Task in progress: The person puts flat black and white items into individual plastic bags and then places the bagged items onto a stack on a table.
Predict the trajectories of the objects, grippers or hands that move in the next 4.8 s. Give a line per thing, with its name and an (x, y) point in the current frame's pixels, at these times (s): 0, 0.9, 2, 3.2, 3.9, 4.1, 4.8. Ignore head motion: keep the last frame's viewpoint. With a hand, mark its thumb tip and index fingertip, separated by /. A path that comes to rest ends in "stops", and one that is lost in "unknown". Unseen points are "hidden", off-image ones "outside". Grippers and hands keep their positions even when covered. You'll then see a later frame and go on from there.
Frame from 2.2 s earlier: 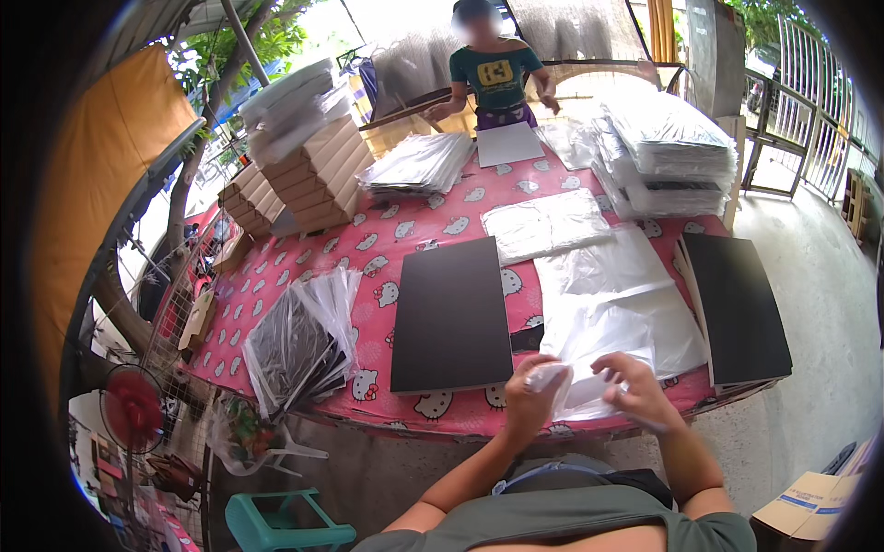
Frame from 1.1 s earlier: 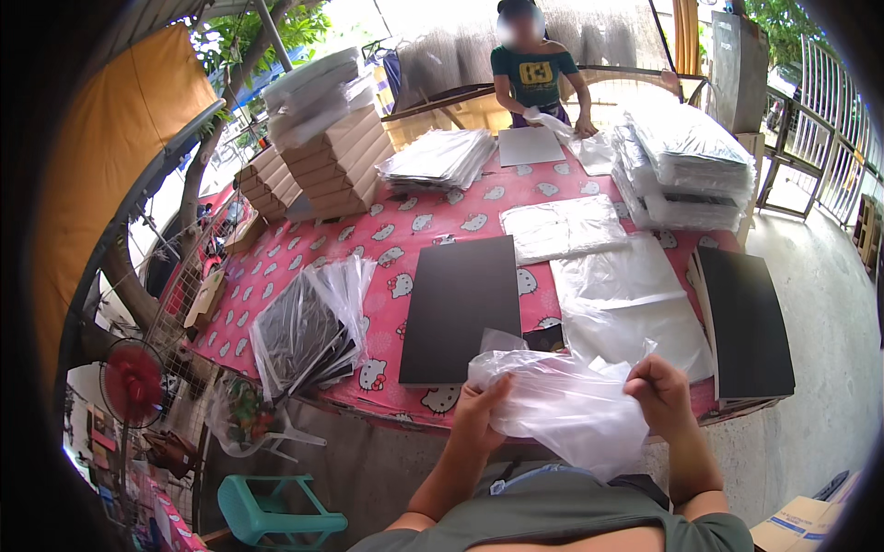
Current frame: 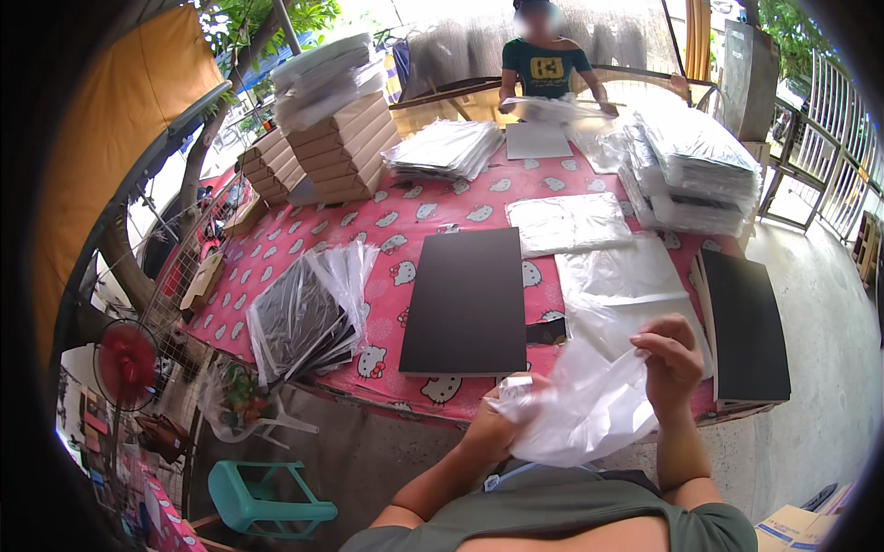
black and white board: (466, 301) (466, 301) (466, 301) (467, 323) (460, 215) (463, 217) (484, 366)
clear plastic bag: (583, 407) (485, 442) (453, 400) (471, 408) (463, 228) (466, 222) (487, 367)
left hand: (530, 403)/(528, 393) (431, 398)/(453, 389) (359, 373)/(379, 373) (389, 387)/(388, 387) (392, 275)/(392, 272) (411, 283)/(408, 280) (421, 418)/(407, 384)
right hand: (635, 347)/(638, 337) (586, 447)/(580, 435) (521, 384)/(526, 384) (535, 378)/(535, 374) (527, 250)/(521, 254) (516, 258)/(525, 242) (535, 404)/(543, 361)

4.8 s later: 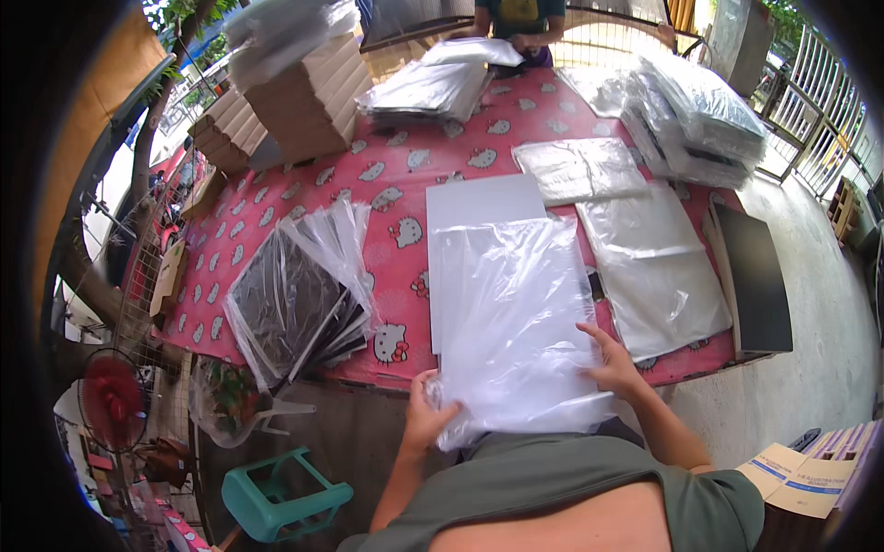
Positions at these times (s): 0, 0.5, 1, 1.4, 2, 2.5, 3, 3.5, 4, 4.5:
black and white board: (514, 331) (446, 291) (272, 308) (286, 303) stops
clear plastic bag: (514, 331) (447, 291) (273, 307) (286, 303) stops
clear plastic bag: hidden (457, 395) (333, 373) (353, 414) (468, 424) (466, 419) (487, 421) (452, 409) (442, 420) (475, 394)
left hand: (462, 402)/(437, 366) (398, 391)/(398, 386) (243, 384)/(238, 385) (356, 400)/(368, 377) (414, 398)/(413, 354) (423, 406)/(438, 394) (465, 409)/(474, 413) (391, 393)/(406, 389) (342, 389)/(370, 384) (370, 343)/(408, 340)
right hand: (581, 368)/(584, 322) (548, 374)/(532, 350) (332, 315)/(333, 313) (363, 415)/(327, 368) (476, 385)/(479, 383) (505, 395)/(503, 399) (490, 339)/(496, 338) (519, 391)/(515, 392) (533, 452)/(527, 429) (540, 412)/(533, 402)

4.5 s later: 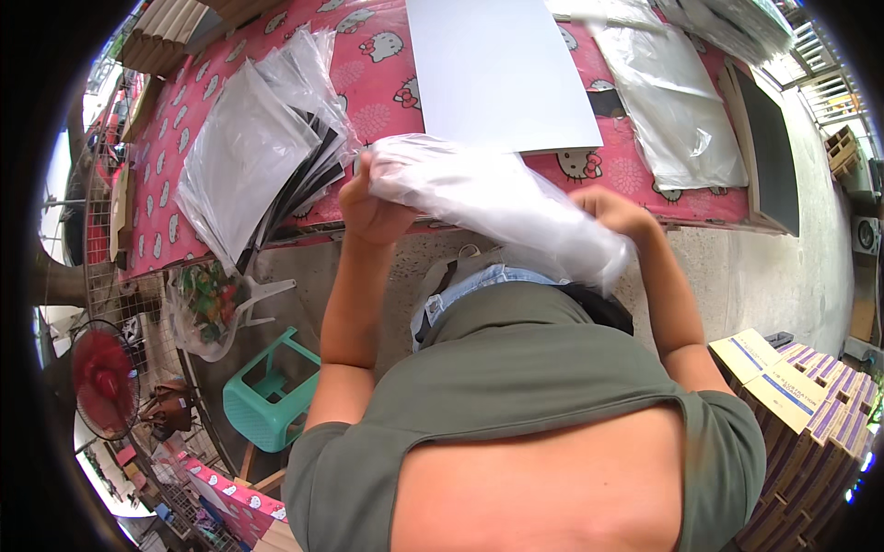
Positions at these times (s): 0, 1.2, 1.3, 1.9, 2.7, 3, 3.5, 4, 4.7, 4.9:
black and white board: (497, 66) (499, 150) (492, 148) outside (496, 118) (506, 148) (508, 148) (193, 172) (241, 159) (241, 162)
clear plastic bag: (500, 207) (517, 258) (519, 239) outside (500, 100) (506, 148) (508, 148) (192, 172) (241, 159) (241, 162)
left hand: (355, 149)/(411, 135) (414, 252)/(406, 248) (368, 227)/(364, 195) (409, 97)/(408, 103) (410, 152)/(396, 135) (413, 275)/(406, 250) (441, 238)/(443, 231) (207, 258)/(205, 255) (219, 213)/(201, 229) (253, 208)/(236, 215)
right hand: (573, 233)/(561, 223) (618, 239)/(616, 228) (675, 191)/(677, 161) (567, 77)/(566, 83) (594, 198)/(603, 163) (605, 248)/(614, 217) (606, 266)/(604, 259) (561, 110)/(558, 98) (673, 146)/(670, 134) (659, 174)/(665, 156)

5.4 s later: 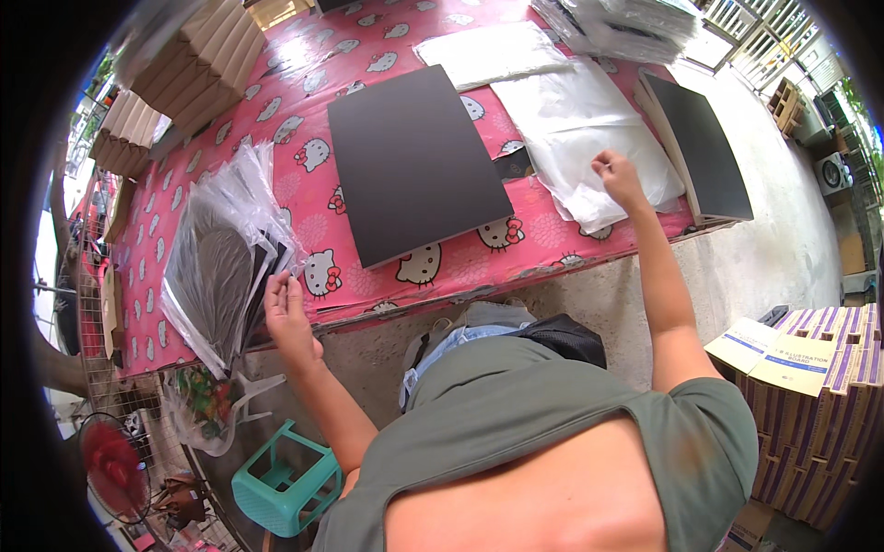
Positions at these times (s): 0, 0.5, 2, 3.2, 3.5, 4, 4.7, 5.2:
clear plastic bag: (587, 142) (591, 143) (470, 313) (430, 305) (424, 297) (401, 313) (462, 312) (429, 309)
left hand: (290, 281)/(283, 271) (332, 268)/(318, 247) (364, 270)/(378, 256) (353, 286)/(366, 273) (348, 282)/(352, 275) (328, 292)/(351, 285) (341, 354)/(374, 332) (317, 297)/(348, 296)
right hand: (591, 170)/(593, 167) (637, 145)/(627, 146) (478, 276)/(494, 273) (496, 236)/(498, 232) (505, 236)/(502, 230) (490, 284)/(485, 283) (544, 219)/(532, 227) (525, 254)/(521, 255)

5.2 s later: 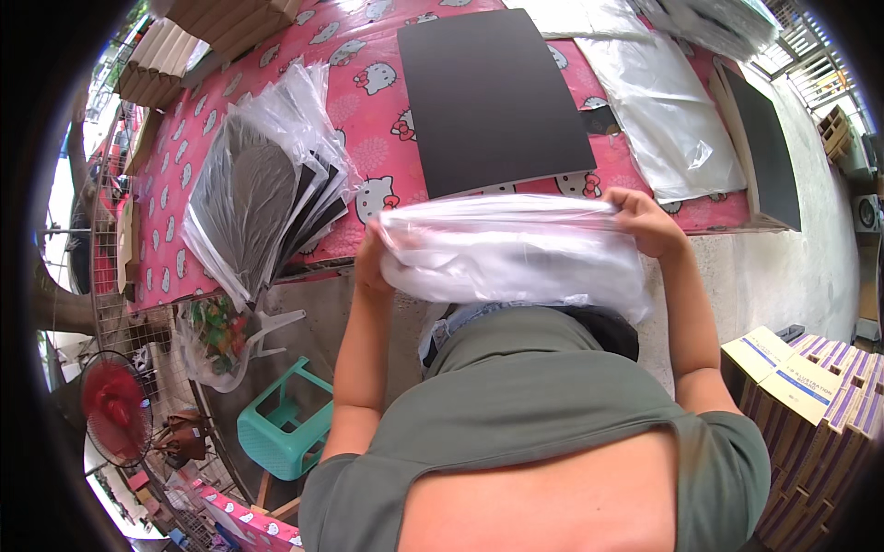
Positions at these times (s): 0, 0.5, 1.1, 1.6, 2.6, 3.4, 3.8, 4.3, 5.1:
black and white board: (493, 99) (492, 104) (454, 15) (453, 1) (250, 174) (257, 190) stops
clear plastic bag: (511, 251) (505, 220) (453, 5) (453, 3) (249, 175) (257, 190) stops
clear plastic bag: hidden hidden hidden hidden (374, 256) (379, 223) (456, 204) (501, 224) (506, 241)
left hand: (377, 224)/(413, 227) (425, 195)/(419, 193) (238, 29)/(260, 12) (378, 93)/(380, 89) (249, 288)/(251, 280) (330, 242)/(295, 179) (379, 172)/(389, 154) (453, 219)/(461, 222) (432, 235)/(439, 202)
right hand: (612, 210)/(603, 211) (600, 175)/(599, 170) outside (535, 55)/(532, 45) (346, 165)/(340, 151) (406, 169)/(418, 175) (466, 173)/(492, 175) (509, 120)/(493, 124) (665, 185)/(627, 194)

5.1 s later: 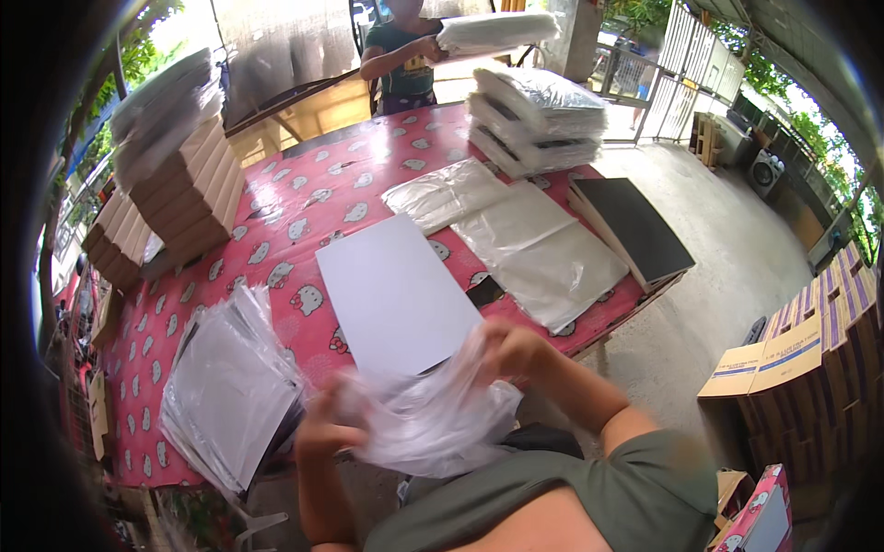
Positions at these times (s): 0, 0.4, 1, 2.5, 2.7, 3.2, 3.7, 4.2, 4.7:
black and white board: (396, 294) (396, 294) (396, 294) (408, 337) (410, 350) (414, 346) (377, 218) (365, 209) (373, 209)
clear plastic bag: (428, 414) (410, 420) (383, 430) (441, 410) (446, 422) (417, 382) (356, 164) (345, 170) (351, 160)
left hand: (377, 424)/(376, 399) (264, 447)/(291, 397) (312, 429)/(330, 407) (363, 431)/(356, 428) (360, 447)/(360, 448) (279, 410)/(288, 389) (251, 203)/(252, 201) (262, 180)/(254, 182) (272, 170)/(268, 186)
right hand: (522, 330)/(498, 350) (497, 393)/(483, 394) (483, 340)/(469, 354) (516, 374)/(509, 365) (526, 375)/(520, 372) (539, 306)/(520, 258) (465, 123)/(457, 123) (432, 117)/(455, 93) (437, 132)/(445, 143)

